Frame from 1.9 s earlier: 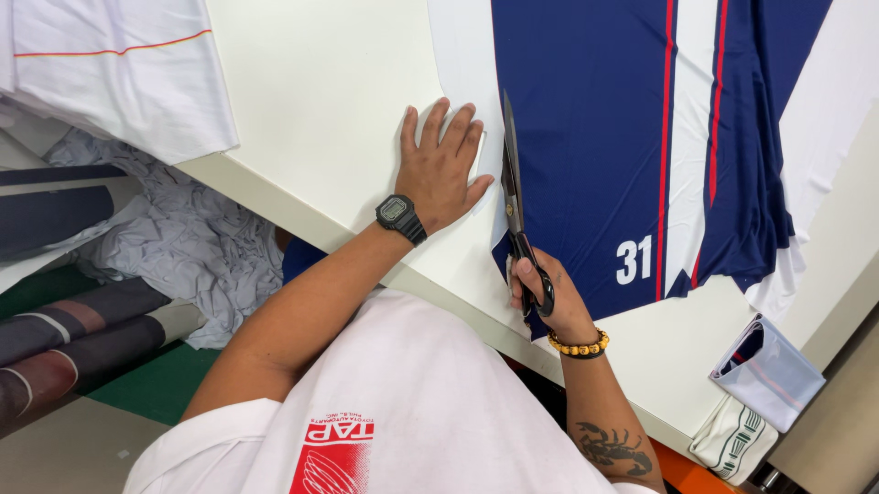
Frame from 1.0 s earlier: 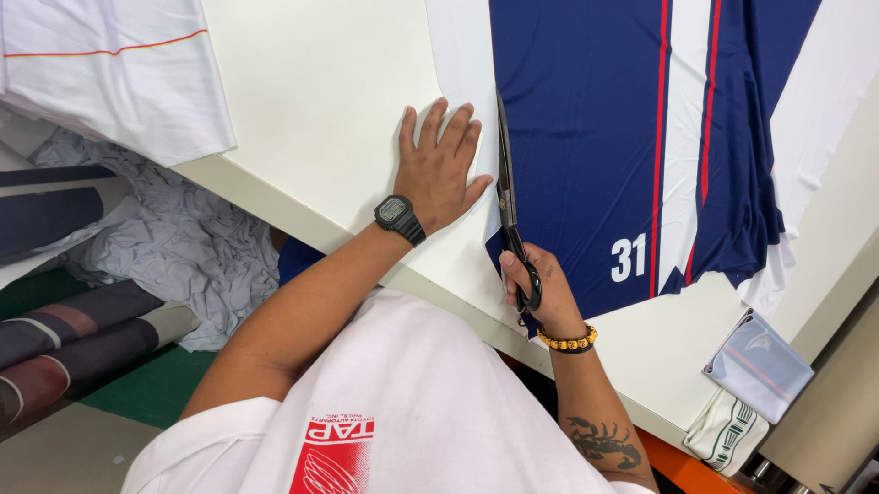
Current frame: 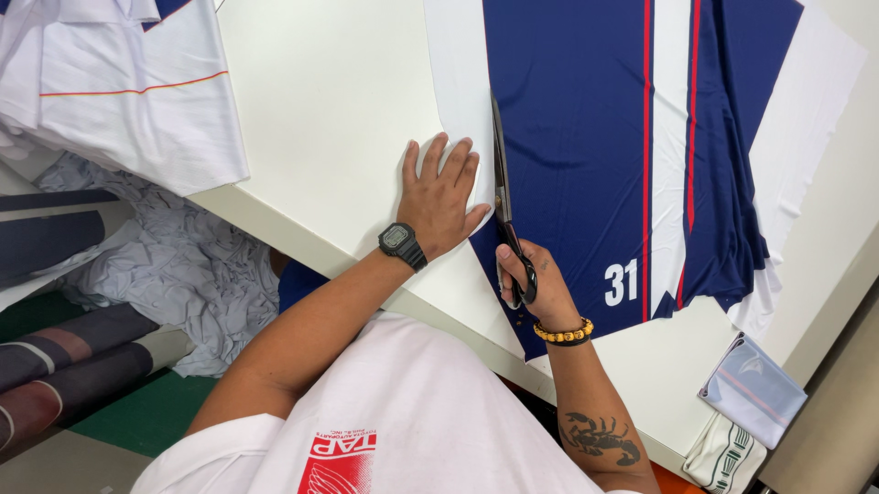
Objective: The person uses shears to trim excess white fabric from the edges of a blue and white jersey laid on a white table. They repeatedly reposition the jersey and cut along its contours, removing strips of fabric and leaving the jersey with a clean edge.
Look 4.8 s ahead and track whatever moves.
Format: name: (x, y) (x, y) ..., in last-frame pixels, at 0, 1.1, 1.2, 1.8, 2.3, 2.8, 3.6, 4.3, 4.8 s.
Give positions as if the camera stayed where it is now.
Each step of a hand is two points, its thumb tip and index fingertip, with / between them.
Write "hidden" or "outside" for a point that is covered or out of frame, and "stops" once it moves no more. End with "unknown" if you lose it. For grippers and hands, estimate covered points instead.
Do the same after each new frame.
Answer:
black-handled fabric shears: (504, 217) (503, 180) (503, 177) (502, 144) (501, 143) (500, 112) (497, 102) (498, 64) (494, 57)
left hand: (484, 208)/(472, 157) (484, 204)/(472, 152) (489, 176)/(477, 129) (466, 108)/(448, 46) (465, 106)/(447, 45) (462, 107)/(445, 46) (463, 105)/(445, 42) stops
right hand: (498, 242)/(504, 270) (497, 201)/(500, 232) (501, 197)/(499, 229) (509, 166)/(498, 199) (496, 162)/(501, 197) (511, 126)/(497, 166) (493, 123)/(495, 160) (510, 71)/(496, 123) (492, 76)/(496, 117)

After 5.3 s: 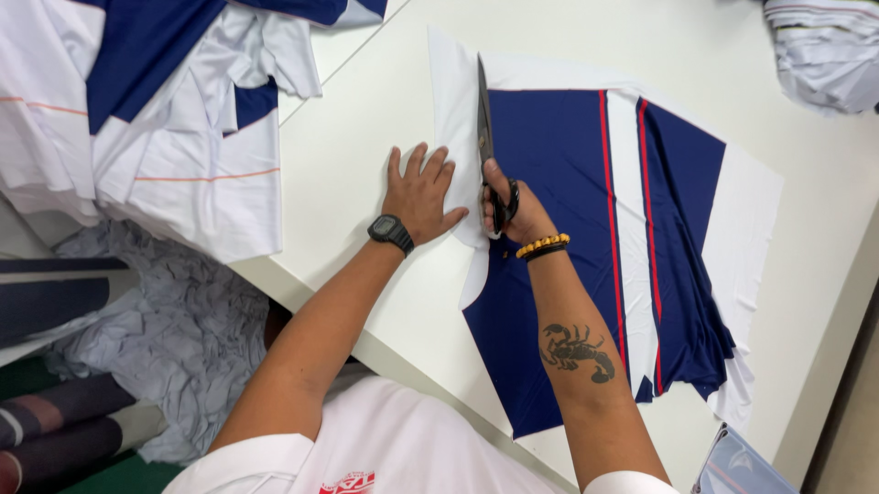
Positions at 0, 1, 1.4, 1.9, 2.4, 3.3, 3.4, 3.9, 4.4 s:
black-handled fabric shears: (488, 155) (499, 352) (521, 353) (787, 421) (728, 360) (645, 276) (612, 274) (593, 367) outside
blue and white number 31 jersey panel: (611, 247) (630, 252) (630, 235) (573, 259) outside (689, 164) (680, 177) (652, 255) (646, 309)
left hand: (460, 216)/(444, 166) (289, 230)/(287, 218) (476, 89)/(474, 79) (378, 76)/(384, 86) unknown
right hand: (490, 158)/(488, 197) (493, 384)/(524, 382) (509, 390)/(521, 390) (703, 403)/(714, 409) outside (614, 299)/(643, 307) (591, 306)/(618, 311) (567, 394)/(594, 400) outside

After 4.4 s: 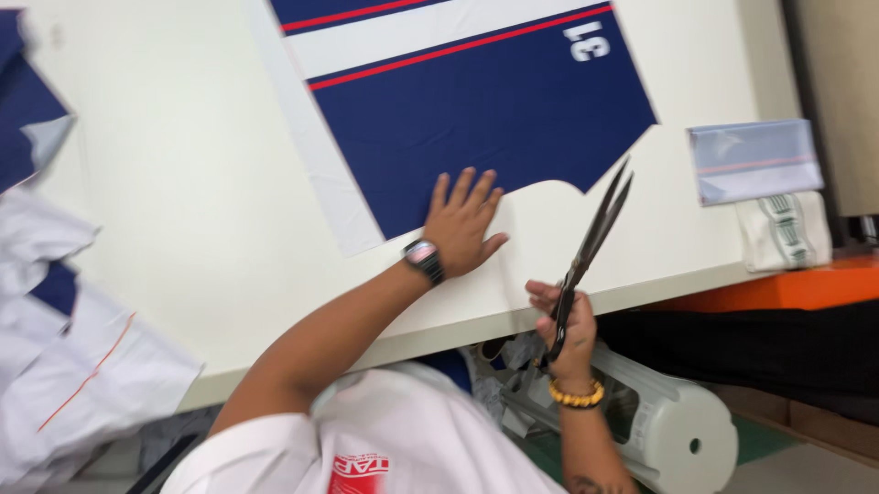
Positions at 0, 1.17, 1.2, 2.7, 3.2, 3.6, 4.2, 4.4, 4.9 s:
black-handled fabric shears: (577, 269) (480, 334) (461, 342) (376, 321) (364, 306) (357, 292) (359, 293) (355, 280) (346, 260)
blue and white number 31 jersey panel: (453, 62) (275, 131) stops
left hand: (503, 239)/(494, 190) (433, 290)/(436, 272) (404, 289)/(406, 270) (322, 307)/(314, 263) stops
right hand: (542, 326)/(552, 299) (477, 395)/(474, 374) (467, 400)/(463, 385) (373, 360)/(393, 380) (366, 342)/(384, 365) (356, 323)/(375, 349) (355, 325)/(374, 349) (358, 312)/(373, 339) (349, 287)/(364, 315)

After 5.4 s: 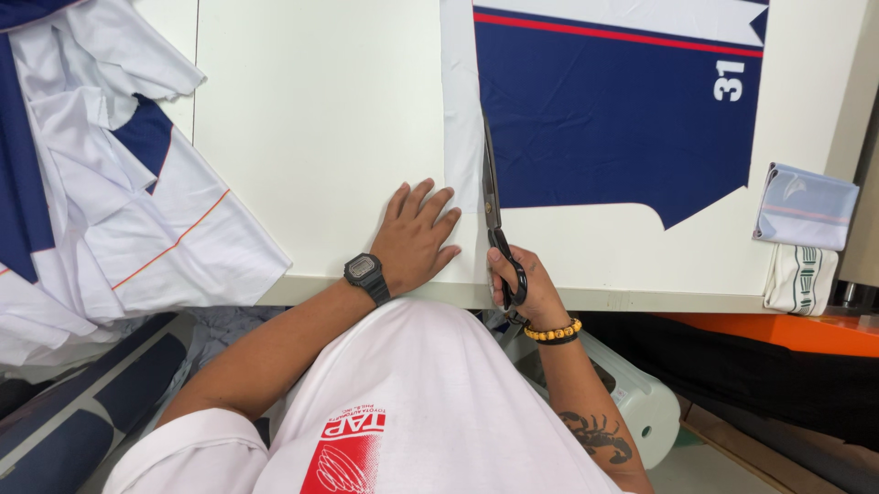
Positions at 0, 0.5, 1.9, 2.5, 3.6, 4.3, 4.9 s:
black-handled fabric shears: (493, 217) (494, 184) (491, 153) (485, 133) (482, 88) (477, 84) (471, 46)
left hand: (459, 244)/(459, 202) (458, 169)/(449, 118) (456, 165)/(448, 113) (453, 164)/(445, 110) (452, 165)/(444, 111) (451, 165)/(442, 111) (446, 163)/(436, 110)
right hand: (492, 248)/(492, 272) (505, 214)/(493, 242) (500, 172)/(492, 207) (495, 152)/(489, 189) (492, 94)/(485, 141) (485, 88)/(484, 132) (479, 53)/(477, 101)

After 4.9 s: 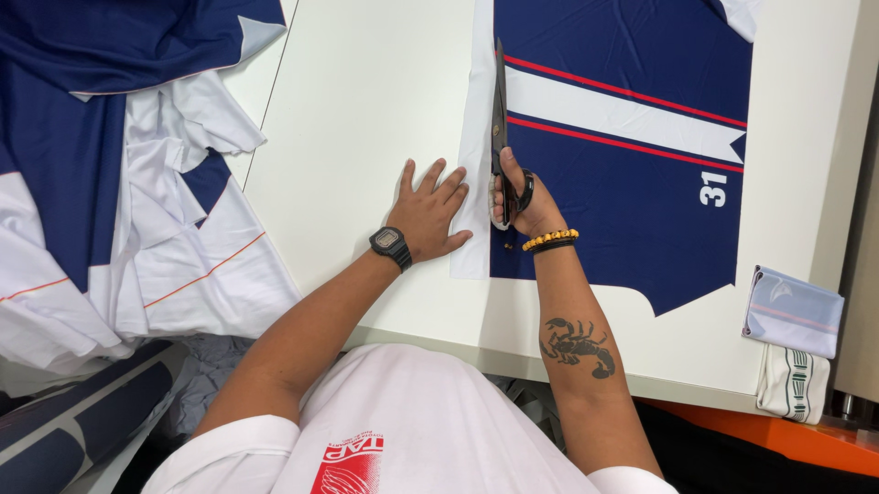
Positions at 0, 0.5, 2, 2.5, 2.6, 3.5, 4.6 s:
black-handled fabric shears: (500, 141) (500, 125) (505, 54) (501, 36) (501, 26) outside outside
left hand: (464, 234)/(461, 187) (478, 102)/(480, 61) (476, 88)/(474, 42) (472, 85)/(470, 39) (471, 85)/(470, 39) (469, 78)/(467, 33) (462, 72)/(459, 24)
right hand: (507, 148)/(499, 185) (505, 135)/(494, 176) (511, 59)/(501, 107) (509, 42)/(499, 91) (510, 30)/(500, 81) (508, 0)/(498, 53) outside

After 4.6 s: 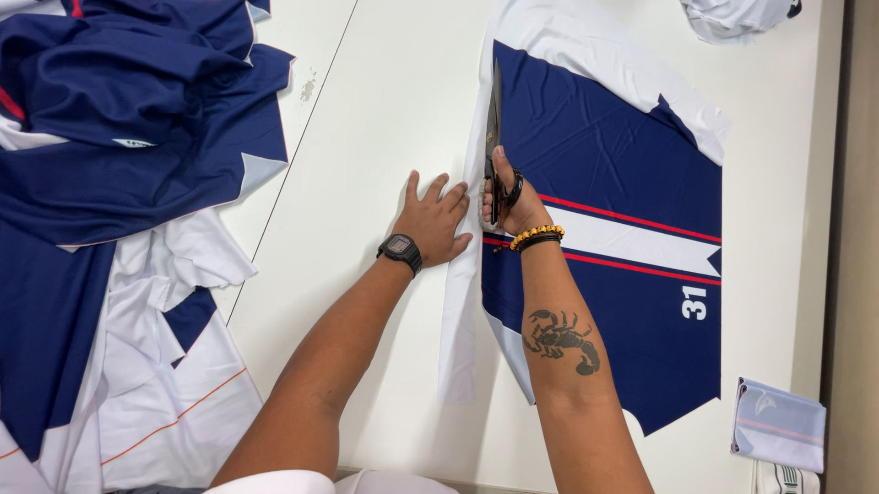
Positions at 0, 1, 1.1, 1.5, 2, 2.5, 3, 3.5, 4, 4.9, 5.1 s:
black-handled fabric shears: (493, 145) (494, 112) (493, 104) (493, 97) (488, 86) (507, 140) (548, 456) outside (638, 488) (723, 212) (739, 210)
blue and white number 31 jersey panel: (607, 233) (607, 233) (607, 233) (607, 233) (607, 233) (621, 228) (672, 445) (671, 443) (732, 427) (706, 195) (717, 184)
left hand: (466, 237)/(463, 198) (466, 225)/(463, 185) (466, 225)/(462, 185) (464, 224)/(460, 185) (461, 223)/(457, 184) (465, 227)/(463, 188) (414, 299)/(414, 290) (328, 305)/(315, 280) (411, 350)/(419, 312) (530, 86)/(525, 49) (520, 83)/(512, 43)
right hand: (499, 143)/(492, 180) (491, 113)/(494, 150) (497, 108)/(492, 148) (494, 96)/(491, 137) (492, 84)/(488, 126) (513, 150)/(502, 182) outside/(566, 478) outside outside (691, 246)/(717, 254) (703, 228)/(736, 231)

